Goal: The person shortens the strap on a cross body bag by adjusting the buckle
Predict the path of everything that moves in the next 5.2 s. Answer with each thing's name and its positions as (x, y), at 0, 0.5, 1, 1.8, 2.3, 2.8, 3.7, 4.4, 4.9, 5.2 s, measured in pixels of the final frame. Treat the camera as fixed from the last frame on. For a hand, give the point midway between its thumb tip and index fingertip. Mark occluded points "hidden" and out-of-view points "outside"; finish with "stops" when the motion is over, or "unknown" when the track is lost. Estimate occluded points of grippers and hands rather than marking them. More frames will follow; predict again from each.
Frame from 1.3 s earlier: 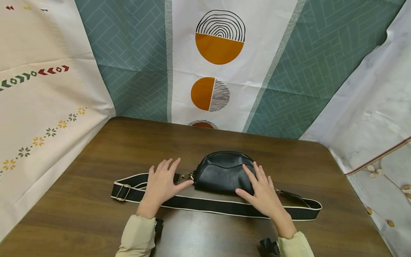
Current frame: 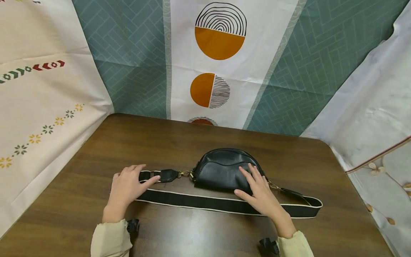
black bag strap with white edges and metal buckle: (143, 196) (143, 196) (143, 196) (123, 191) (123, 190) (129, 187) (142, 182) (162, 178) (177, 174) (183, 174)
left hand: (149, 172) (141, 175) (132, 179) (122, 192) (123, 192) (131, 189) (149, 184) (169, 180) (183, 177) (188, 178)

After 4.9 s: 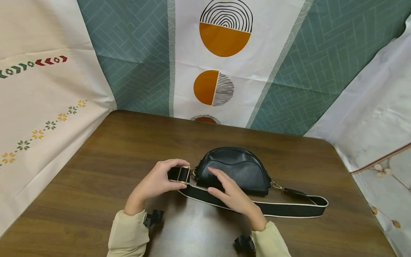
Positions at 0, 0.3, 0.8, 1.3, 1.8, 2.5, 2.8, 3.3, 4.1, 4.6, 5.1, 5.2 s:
black bag strap with white edges and metal buckle: (183, 175) (189, 175) (193, 175) (193, 177) (195, 179) (196, 180) (196, 181) (198, 183) (200, 182) (200, 180) (202, 183) (202, 183)
left hand: (186, 176) (191, 177) (195, 177) (196, 178) (198, 180) (200, 182) (200, 184) (202, 185) (203, 183) (203, 182) (206, 187) (206, 187)
right hand: (206, 179) (199, 176) (196, 174) (206, 181) (205, 181) (205, 181) (205, 183) (205, 184) stops

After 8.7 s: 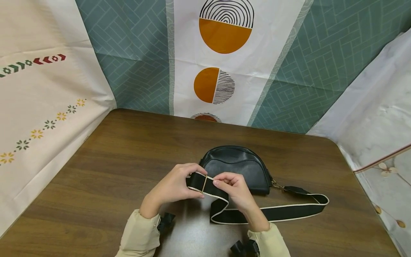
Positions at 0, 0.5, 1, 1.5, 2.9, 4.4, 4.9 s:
left hand: (204, 187) (207, 187) (206, 185) (205, 184) (207, 182) (197, 184) (193, 183)
right hand: (211, 184) (208, 182) (212, 184) (211, 184) (206, 182) (201, 187) (201, 186)

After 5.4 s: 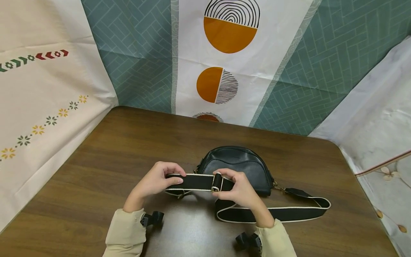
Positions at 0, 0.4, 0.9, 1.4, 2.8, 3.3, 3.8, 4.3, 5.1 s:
left hand: (182, 180) (173, 180) (173, 177) (178, 173) (211, 184) (212, 184) (213, 186) stops
right hand: (212, 185) (215, 187) (212, 186) (212, 184) (221, 187) (221, 185) (220, 184) (216, 185) (221, 188)

